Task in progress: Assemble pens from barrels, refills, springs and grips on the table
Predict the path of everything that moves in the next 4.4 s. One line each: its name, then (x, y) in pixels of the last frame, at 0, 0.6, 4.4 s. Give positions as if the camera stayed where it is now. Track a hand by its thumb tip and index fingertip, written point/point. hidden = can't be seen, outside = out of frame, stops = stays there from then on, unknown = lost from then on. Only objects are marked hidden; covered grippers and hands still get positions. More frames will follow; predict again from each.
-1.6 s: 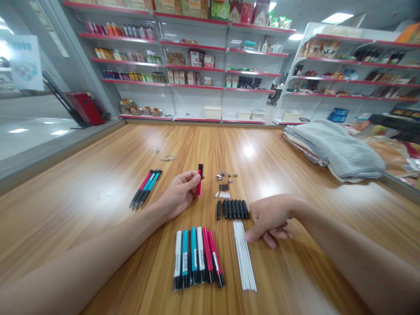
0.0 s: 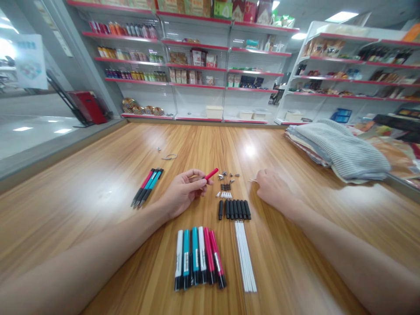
pink pen barrel: (208, 177) (207, 178) (181, 167)
white pen refill: (255, 181) (239, 182) (256, 184)
left hand: (207, 182)/(206, 179) (209, 184)/(210, 181) (201, 173)/(204, 174)
right hand: (266, 184)/(260, 182) (246, 190)/(241, 188) (246, 184)/(245, 182)

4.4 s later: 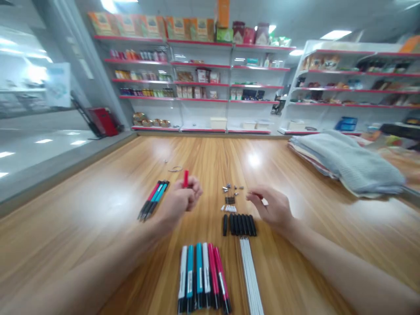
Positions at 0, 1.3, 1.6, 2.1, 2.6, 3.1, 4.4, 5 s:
pink pen barrel: (186, 181) (213, 206) (214, 207) (210, 209) (206, 203) (203, 196) (206, 200) (211, 209)
white pen refill: (260, 199) (246, 194) (249, 191) (248, 194) (245, 208) (237, 215) (238, 216) (250, 227)
left hand: (205, 187)/(207, 187) (221, 208)/(218, 209) (220, 208)/(217, 210) (215, 210)/(214, 214) (213, 204)/(214, 208) (213, 198)/(215, 205) (218, 204)/(217, 208) (224, 213)/(221, 217)
right hand: (249, 198)/(249, 196) (241, 201)/(244, 197) (247, 191)/(248, 191) (246, 193)/(255, 203) (242, 211)/(238, 208) (240, 220)/(231, 214) (240, 220)/(231, 215) (236, 224)/(226, 218)

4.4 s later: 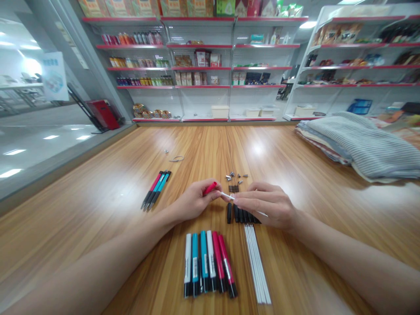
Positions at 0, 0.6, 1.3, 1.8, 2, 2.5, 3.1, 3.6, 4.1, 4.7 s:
pink pen barrel: (209, 188) (215, 197) (214, 195) (216, 197) (217, 197) (220, 200) (221, 199) (214, 184) (203, 180) (204, 184)
white pen refill: (243, 204) (256, 214) (257, 211) (260, 208) (259, 209) (258, 208) (254, 203) (235, 168) (204, 160) (212, 170)
left hand: (222, 192)/(222, 196) (229, 201)/(226, 205) (229, 201)/(227, 201) (221, 198)/(223, 198) (219, 199)/(223, 199) (230, 207)/(226, 203) (230, 204)/(223, 207) (219, 185)/(221, 198) (205, 172)/(213, 179) (211, 176)/(211, 183)
right hand: (246, 208)/(235, 203) (241, 211)/(230, 206) (242, 209)/(232, 206) (246, 205)/(235, 200) (245, 206)/(235, 203) (243, 207)/(233, 204) (240, 205)/(231, 192) (243, 195)/(246, 179) (250, 182)/(244, 181) (248, 188)/(241, 189)

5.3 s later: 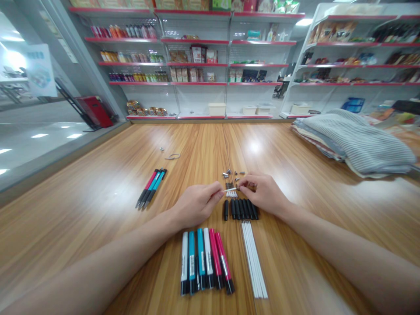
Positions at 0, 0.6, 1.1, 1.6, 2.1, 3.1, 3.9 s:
small metal spring: (238, 187) (238, 188) (233, 191) (229, 193) (227, 191) stops
black pen grip: (257, 211) (257, 211) (257, 211) (257, 211) (257, 211) (259, 211) (254, 188)
left hand: (223, 194)/(217, 200) (220, 193)/(215, 197) (221, 195)/(217, 197) (225, 198)/(225, 197) (223, 195)/(219, 197) stops
right hand: (243, 187)/(240, 189) (245, 187)/(243, 189) (240, 191)/(236, 192) (237, 195)/(232, 194) (248, 179)/(243, 178) (258, 200)/(241, 190) (256, 194)/(253, 196)

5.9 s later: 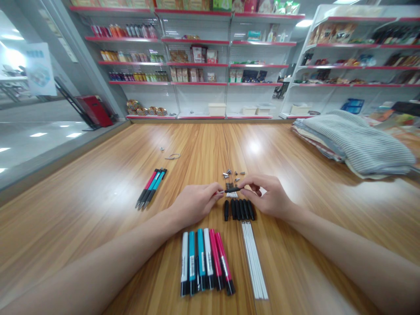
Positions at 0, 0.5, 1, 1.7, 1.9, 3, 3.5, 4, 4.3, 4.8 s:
black pen grip: (233, 190) (226, 193) (226, 194) (228, 194) (228, 194) (227, 195) (228, 196) (228, 195) (229, 197) (228, 198)
left hand: (222, 196)/(220, 194) (224, 199)/(221, 194) (224, 198)/(221, 195) (225, 200)/(220, 199) (226, 200)/(220, 199) (225, 201)/(220, 200) (225, 201)/(220, 201) (224, 199)/(219, 201) (224, 200)/(219, 202) (226, 204)/(225, 197)
right hand: (243, 192)/(240, 189) (240, 197)/(234, 194) stops

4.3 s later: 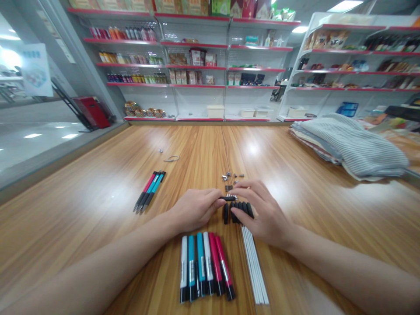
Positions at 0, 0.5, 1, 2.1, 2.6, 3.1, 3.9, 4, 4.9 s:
pink pen barrel: (213, 199) (214, 201) (215, 203) (215, 206) (215, 205) (216, 206) (210, 194) (210, 193) (212, 191)
black pen grip: (228, 199) (227, 200) (228, 202) (229, 206) (226, 206) (230, 206) (222, 191) (222, 190) (223, 188)
left hand: (223, 202)/(219, 204) (225, 206)/(224, 199) (226, 208)/(221, 202) (224, 212)/(227, 207) (226, 213)/(226, 200) (224, 210)/(224, 205) (222, 199)/(219, 189) (221, 197)/(221, 191) (219, 195)/(217, 194)
right hand: (241, 207)/(233, 199) (237, 203)/(233, 197) (234, 207)/(236, 208) (234, 212)/(239, 213) (234, 208)/(244, 218) (233, 212)/(239, 211) (248, 184)/(245, 168) (247, 185)/(241, 171) (243, 188)/(238, 187)

